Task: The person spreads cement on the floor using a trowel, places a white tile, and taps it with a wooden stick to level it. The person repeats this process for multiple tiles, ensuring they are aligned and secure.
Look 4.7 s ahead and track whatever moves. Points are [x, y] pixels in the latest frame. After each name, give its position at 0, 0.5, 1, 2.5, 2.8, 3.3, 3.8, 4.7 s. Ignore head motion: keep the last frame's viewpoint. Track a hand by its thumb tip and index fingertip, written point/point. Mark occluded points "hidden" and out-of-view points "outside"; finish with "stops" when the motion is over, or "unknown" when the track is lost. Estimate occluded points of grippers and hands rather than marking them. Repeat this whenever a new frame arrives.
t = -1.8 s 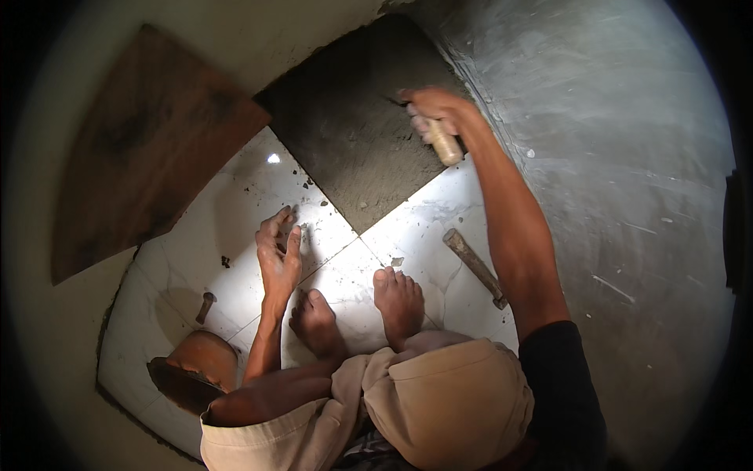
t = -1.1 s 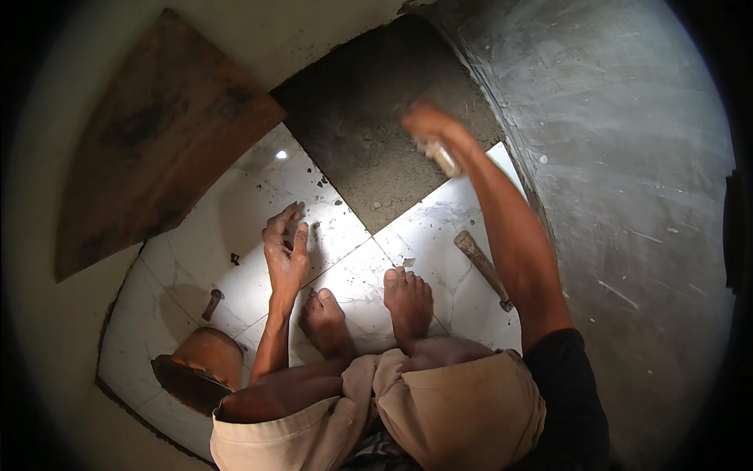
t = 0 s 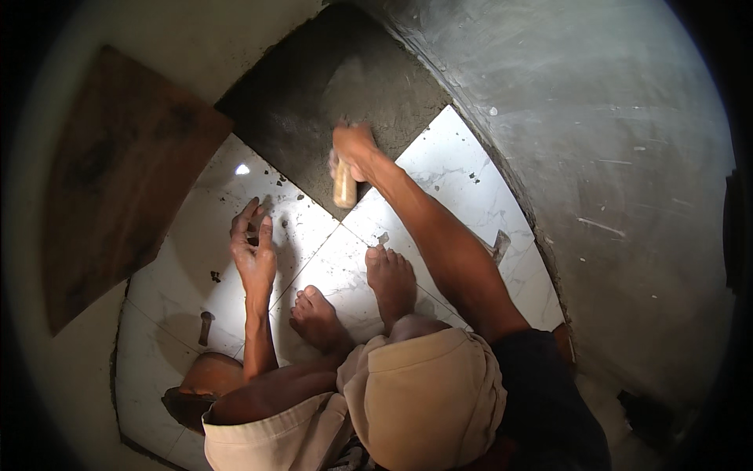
trowel with wooden handle: [346, 125] [374, 114] [374, 127] [387, 107] [379, 134] [405, 157] [378, 140] [365, 143]
left hand: [267, 217]/[256, 199] [263, 215]/[252, 197] [272, 216]/[259, 197] [216, 229]/[202, 218] [223, 229]/[209, 221] [221, 237]/[208, 225] [225, 235]/[214, 224] [234, 232]/[221, 220]
right hand: [334, 127]/[334, 138] [372, 117]/[382, 127] [361, 127]/[370, 141] [389, 109]/[406, 126] [384, 140]/[404, 144] [415, 154]/[429, 144] [386, 139]/[405, 129] [369, 142]/[391, 138]

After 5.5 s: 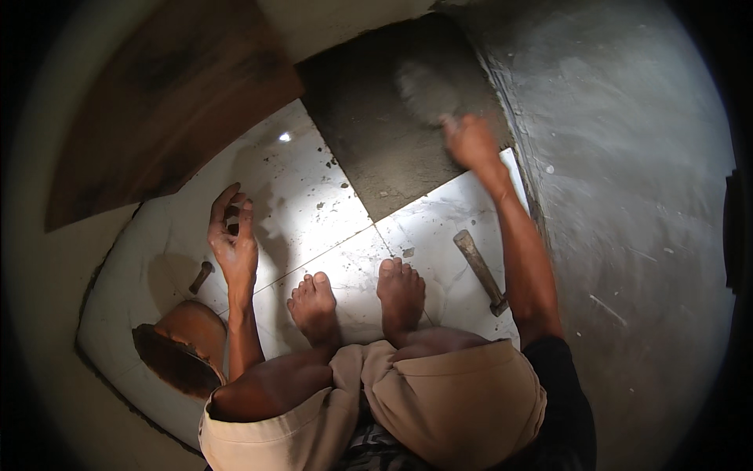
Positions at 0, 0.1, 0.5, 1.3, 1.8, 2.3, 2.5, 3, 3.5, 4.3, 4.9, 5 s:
trowel with wooden handle: [444, 114] [415, 148] [470, 107] [525, 236] [517, 271] hidden hidden hidden [514, 263] stops
white marbled tile with brown back: [172, 97] [172, 97] [172, 97] [172, 97] [172, 97] [175, 118] [196, 146] [287, 208] [398, 160] [402, 112] [398, 117] [395, 117]
left hand: [250, 201]/[238, 187] [251, 202]/[240, 187] [255, 200]/[246, 185] [121, 239]/[113, 244] [96, 221]/[103, 203] [93, 227]/[106, 206] [108, 235]/[125, 223] [208, 269]/[223, 258] [334, 216]/[335, 213] [356, 164]/[326, 148] [357, 152]/[341, 153] [358, 153]/[346, 161]
right hand: [443, 120]/[459, 128] [418, 153]/[434, 155] [463, 90]/[460, 102] [516, 245]/[514, 250] [515, 261]/[525, 266] [323, 27]/[301, 43] [324, 35]/[298, 53] [367, 153]/[356, 148] [478, 113]/[485, 125] [481, 84]/[488, 84] [467, 78]/[486, 78] [461, 77]/[484, 73]

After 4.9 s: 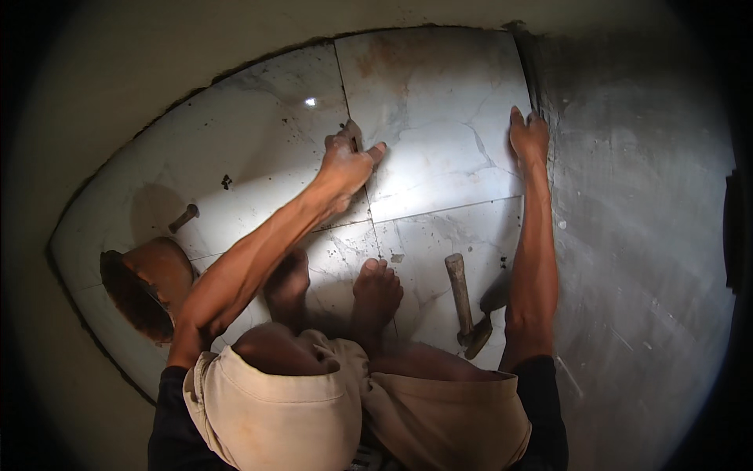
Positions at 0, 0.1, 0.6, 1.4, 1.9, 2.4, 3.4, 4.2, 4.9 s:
left hand: [382, 142]/[365, 137] [382, 144]/[367, 147] [384, 181]/[363, 101] [374, 170]/[359, 78] [376, 172]/[362, 83] [379, 156]/[365, 64] [379, 144]/[376, 52] [371, 128]/[375, 42] [369, 141]/[365, 52]
right hand: [513, 108]/[530, 114] [507, 105]/[530, 109] [521, 166]/[533, 157] [478, 139]/[494, 139] [405, 52]/[408, 64] [415, 50]/[418, 68] [497, 53]/[486, 61] [435, 92]/[431, 116] [453, 58]/[436, 76]

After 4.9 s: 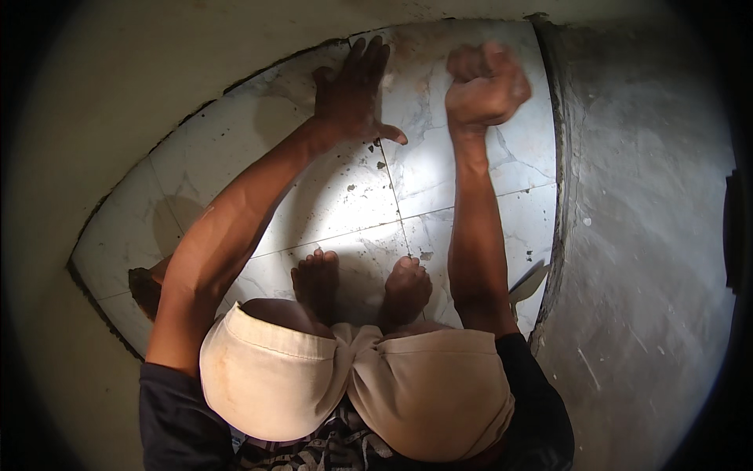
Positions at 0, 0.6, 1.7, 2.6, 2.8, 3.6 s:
hammer with wooden stick handle: hidden hidden [486, 286] [576, 254] [606, 199] [439, 87]
left hand: [396, 140]/[384, 47] [395, 142]/[391, 51] [454, 107]/[459, 58] [446, 79]/[429, 37] [427, 73]/[408, 34] [444, 160]/[410, 122]
right hand: [480, 55]/[463, 75] [477, 45]/[468, 59] [482, 320]/[496, 310] [555, 340]/[580, 267] [595, 253]/[622, 219] [493, 86]/[508, 72]

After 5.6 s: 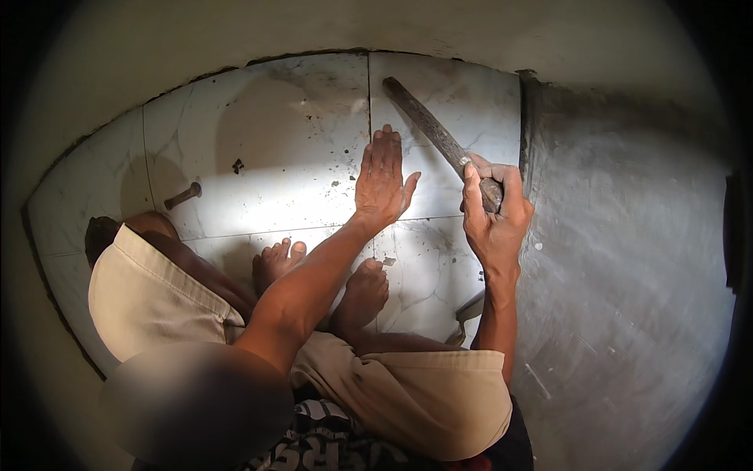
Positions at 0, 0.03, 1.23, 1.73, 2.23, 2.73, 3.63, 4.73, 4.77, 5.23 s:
hammer with wooden stick handle: [440, 138] [441, 140] [464, 152] [503, 167] [507, 174] [521, 191] [510, 216] [424, 144] [424, 140] [428, 135]
left hand: [416, 174]/[394, 135] [416, 175]/[394, 136] [408, 157]/[385, 112] [424, 123]/[402, 71] [424, 121]/[403, 70] [430, 111]/[404, 59] [425, 110]/[402, 59] [421, 178]/[392, 131] stops
right hand: [475, 173]/[481, 172] [473, 175]/[480, 174] [475, 198]/[485, 196] [499, 207]/[505, 212] [499, 210]/[507, 215] [505, 229]/[512, 234] [499, 253]/[506, 259] [447, 189]/[457, 187] stops

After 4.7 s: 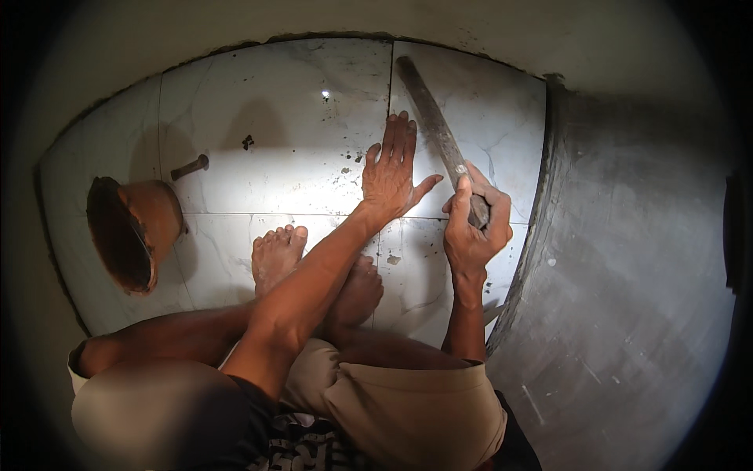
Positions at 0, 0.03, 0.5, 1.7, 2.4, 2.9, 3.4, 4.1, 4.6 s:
hammer with wooden stick handle: [440, 134] [441, 131] [446, 126] [446, 128] [481, 119] [475, 121] [481, 122] [486, 120] [495, 102]
left hand: [435, 177]/[408, 124] [435, 177]/[407, 124] [435, 178]/[407, 126] [437, 177]/[409, 125] [387, 129]/[400, 53] [387, 127]/[401, 53] [390, 127]/[400, 54] [388, 128]/[399, 53] [389, 131]/[397, 63]
right hand: [462, 185]/[472, 183] [463, 185]/[473, 183] [467, 182]/[474, 187] [465, 178]/[473, 179] [515, 153]/[523, 159] [515, 142]/[526, 148] [519, 140]/[529, 148] [519, 137]/[529, 143] [526, 118]/[534, 121]

